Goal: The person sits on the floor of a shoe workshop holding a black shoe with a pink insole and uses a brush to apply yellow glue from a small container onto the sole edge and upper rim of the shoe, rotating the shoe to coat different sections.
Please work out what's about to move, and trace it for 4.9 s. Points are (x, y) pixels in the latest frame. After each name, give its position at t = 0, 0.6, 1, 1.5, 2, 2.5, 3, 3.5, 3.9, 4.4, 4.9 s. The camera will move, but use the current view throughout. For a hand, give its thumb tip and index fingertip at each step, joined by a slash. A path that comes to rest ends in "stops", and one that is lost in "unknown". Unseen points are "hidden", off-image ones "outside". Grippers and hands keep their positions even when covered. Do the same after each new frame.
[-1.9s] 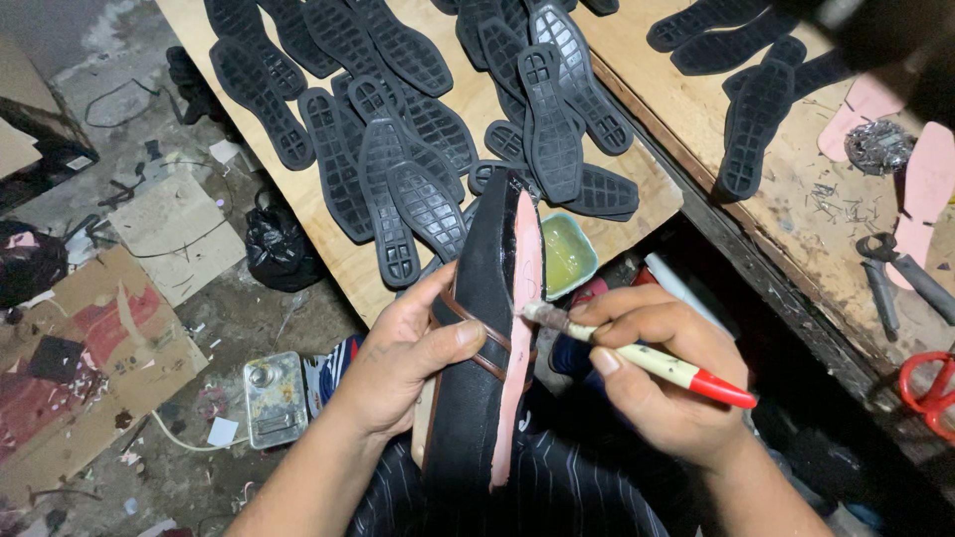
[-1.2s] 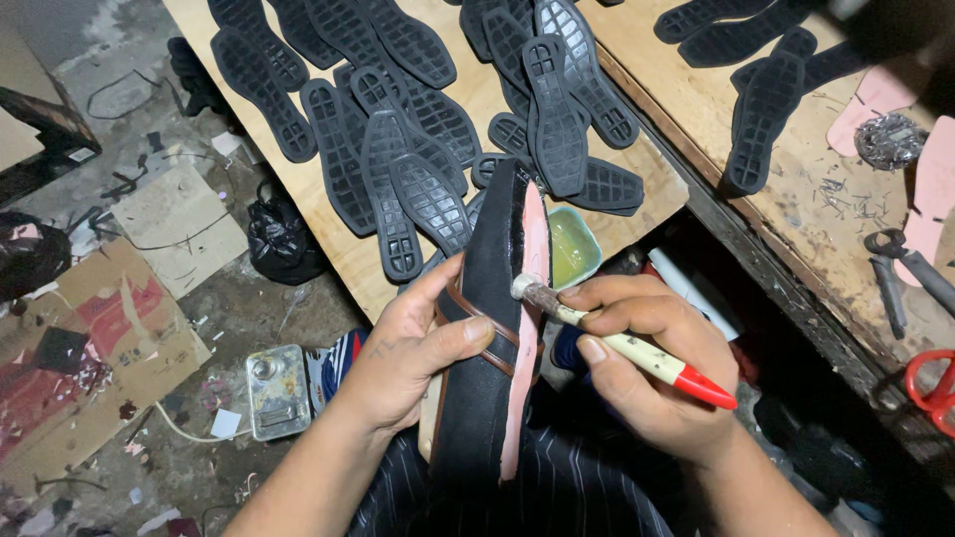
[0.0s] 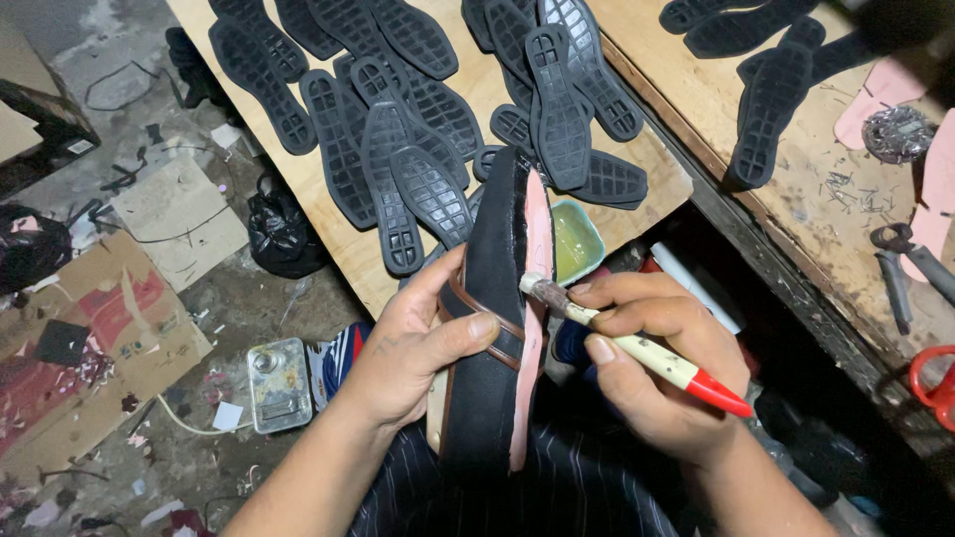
black shoe with pink insole: (494, 312) (489, 306) (490, 297) (488, 296) (487, 304) (489, 318) (489, 324) (470, 314) (429, 308) (427, 307) (480, 305)
glue brush with cream and red handle: (636, 345) (626, 362) (641, 361) (627, 369) (634, 399) (660, 315) (670, 316) (612, 340) (581, 240) (622, 262) (620, 336)
left hand: (488, 324)/(500, 248) (486, 312)/(497, 240) (484, 316)/(485, 231) (480, 305)/(487, 228) (466, 311)/(487, 238) (487, 346)/(485, 248) (487, 351)/(500, 256) (457, 316)/(475, 247) (382, 313)/(422, 274) (365, 311)/(428, 288) (445, 312)/(461, 257)
right hand: (597, 343)/(613, 324) (592, 359)/(599, 342) (599, 364)/(611, 346) (588, 367)/(597, 347) (586, 392)/(594, 376) (621, 312)/(634, 288) (617, 304)/(633, 287) (582, 346)/(585, 326) (568, 250)/(576, 235) (609, 265)/(611, 259) (596, 348)/(609, 322)

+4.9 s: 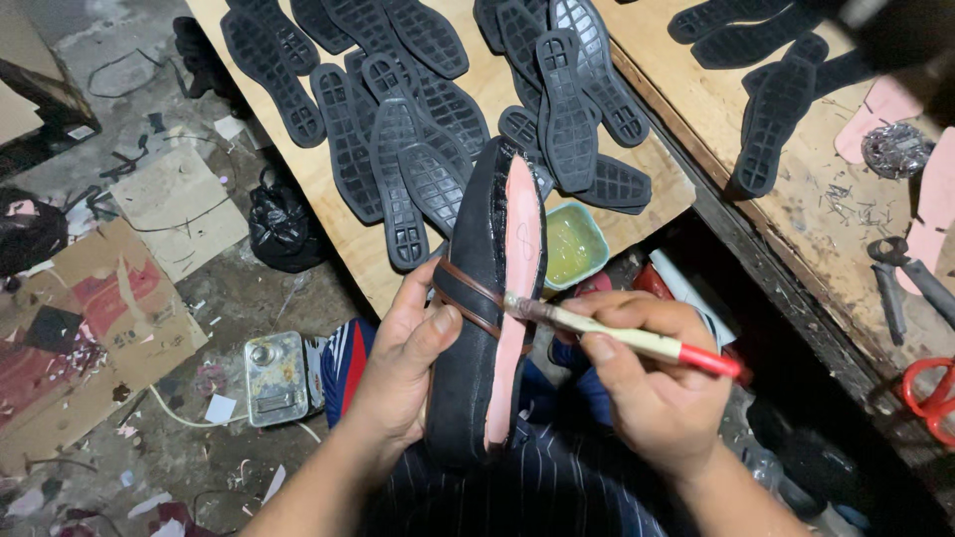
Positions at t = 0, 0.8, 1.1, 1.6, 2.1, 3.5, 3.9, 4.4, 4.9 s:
black shoe with pink insole: (485, 303) (483, 295) (490, 305) (484, 296) (487, 302) (481, 288) (488, 283) stops
glue brush with cream and red handle: (624, 337) (623, 370) (632, 353) (615, 372) (628, 344) (592, 394) (645, 370) (640, 386) (627, 382)
right hand: (600, 348)/(613, 323) (589, 373)/(600, 351) (596, 359)/(611, 333) (577, 379)/(592, 352) (596, 355)/(608, 330) (554, 387)/(568, 368) (603, 380)/(612, 356) (596, 379)/(609, 356) (584, 376)/(599, 351)

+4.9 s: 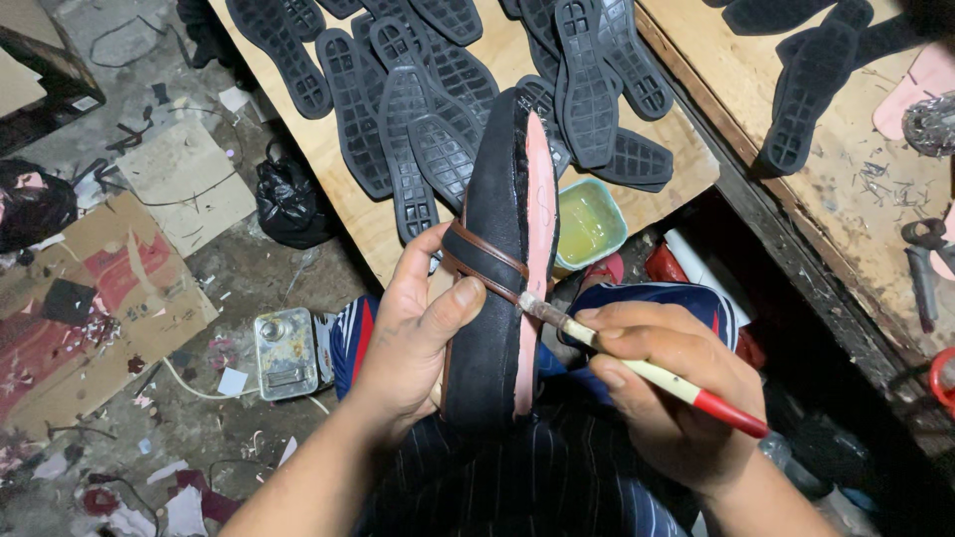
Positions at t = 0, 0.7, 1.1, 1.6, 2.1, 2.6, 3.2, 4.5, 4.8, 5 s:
black shoe with pink insole: (498, 261) (480, 251) (486, 248) (478, 235) (497, 243) (505, 250) (499, 235) (510, 233) (502, 228) (498, 228)
glue brush with cream and red handle: (645, 367) (637, 392) (630, 378) (627, 387) (661, 372) (662, 357) (642, 381) (637, 374) (631, 385) (629, 392)
left hand: (474, 285)/(469, 228) (464, 282)/(444, 226) (474, 282)/(455, 220) (472, 275)/(440, 208) (473, 269)/(466, 214) (492, 290)/(472, 214) (476, 265)/(467, 205) (483, 250)/(481, 196) (479, 243)/(475, 197) (473, 237)/(471, 197)
right hand: (600, 360)/(616, 334) (587, 378)/(600, 361) (588, 362)/(603, 341) (583, 376)/(593, 352) (612, 371)/(627, 346) (616, 350)/(635, 326) (601, 374)/(618, 352) (600, 366)/(616, 344) (596, 379)/(607, 357) (593, 390)/(600, 365)

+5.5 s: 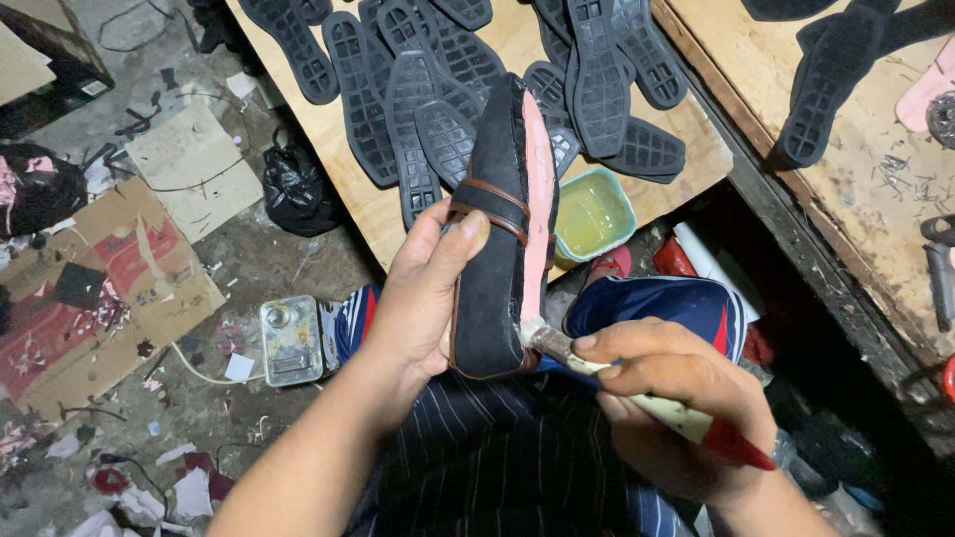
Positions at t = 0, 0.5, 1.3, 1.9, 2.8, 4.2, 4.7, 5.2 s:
black shoe with pink insole: (503, 227) (506, 225) (501, 232) (499, 230) (500, 231) (268, 240) (330, 257) (450, 296)
glue brush with cream and red handle: (649, 395) (645, 359) (656, 368) (649, 369) (649, 368) (636, 217) (654, 210) (708, 235)
left hand: (474, 216)/(488, 194) (484, 220)/(489, 196) (475, 216)/(491, 212) (477, 216)/(484, 202) (472, 214)/(487, 208) (113, 355)/(239, 217) (254, 320)/(331, 211) (444, 350)/(453, 254)
right hand: (608, 393)/(614, 378) (605, 355)/(616, 332) (617, 360)/(628, 345) (610, 365)/(622, 348) (608, 366)/(614, 349) (625, 223)/(631, 208) (637, 218)/(645, 198) (714, 217)/(702, 214)

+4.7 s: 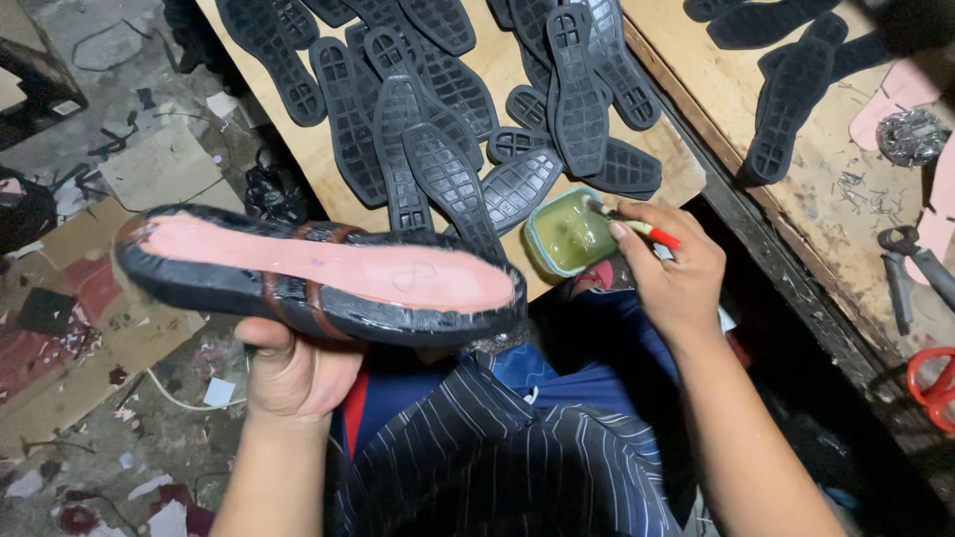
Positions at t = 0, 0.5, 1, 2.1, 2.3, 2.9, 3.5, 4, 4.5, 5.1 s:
black shoe with pink insole: (321, 277) (441, 313) (483, 336) (474, 335) (477, 338) (483, 336) (486, 336) (488, 332) stops
glue brush with cream and red handle: (634, 225) (686, 248) (645, 387) (656, 384) (646, 396) (645, 385) (637, 368) (630, 376) (628, 365) (625, 366)
left hand: (246, 343)/(321, 231) (437, 367)/(442, 272) (514, 399)/(510, 285) (505, 364)/(489, 280) (513, 396)/(499, 292) (519, 399)/(512, 302) (516, 399)/(505, 317) (516, 393)/(516, 318) (518, 396)/(522, 327) (517, 383)/(514, 302)
right hand: (618, 233)/(626, 214) (691, 231)/(679, 229) (609, 395)/(635, 362) (607, 389)/(628, 357) (596, 406)/(614, 368) (595, 389)/(629, 352) (592, 368)/(613, 340) (586, 376)/(604, 348) (593, 366)/(604, 342) (581, 364)/(601, 346)

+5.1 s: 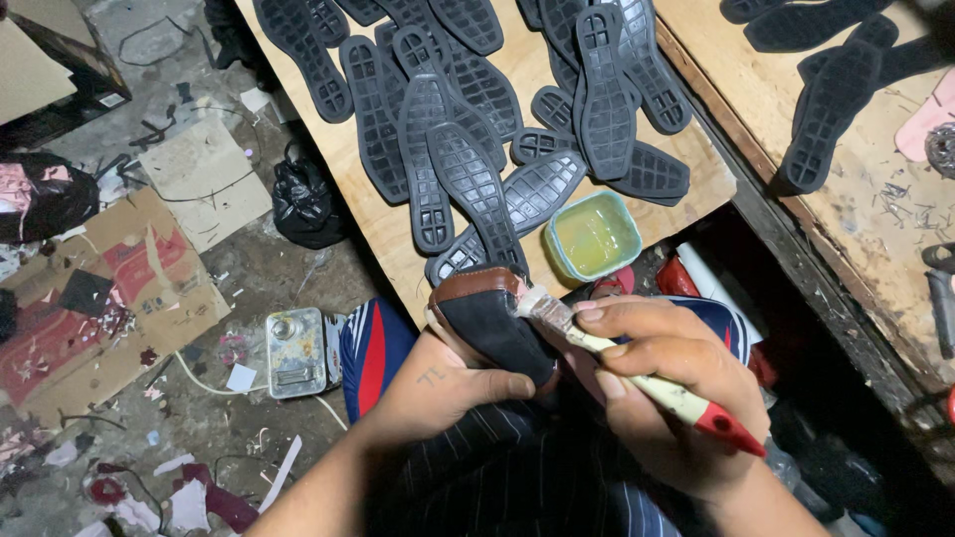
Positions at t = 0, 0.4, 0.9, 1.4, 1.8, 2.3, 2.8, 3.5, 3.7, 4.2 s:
black shoe with pink insole: (507, 331) (507, 331) (510, 329) (509, 330) (506, 327) (506, 327) (506, 327) (501, 311) (467, 300) (446, 309)
glue brush with cream and red handle: (642, 376) (635, 361) (635, 357) (635, 366) (634, 350) (632, 357) (642, 352) (706, 304) (698, 290) (637, 318)
left hand: (531, 387)/(531, 305) (532, 385)/(523, 285) (536, 384)/(532, 285) (533, 386)/(525, 284) (532, 385)/(520, 274) (531, 382)/(520, 278) (527, 377)/(523, 284) (450, 285)/(487, 266) (405, 259)/(446, 244) (401, 280)/(451, 246)
right hand: (596, 372)/(618, 355) (600, 367)/(611, 340) (608, 364)/(616, 340) (604, 367)/(611, 355) (609, 360)/(613, 334) (601, 365)/(608, 351) (612, 362)/(617, 343) (667, 312)/(673, 295) (686, 299)/(677, 270) (595, 320)/(600, 290)

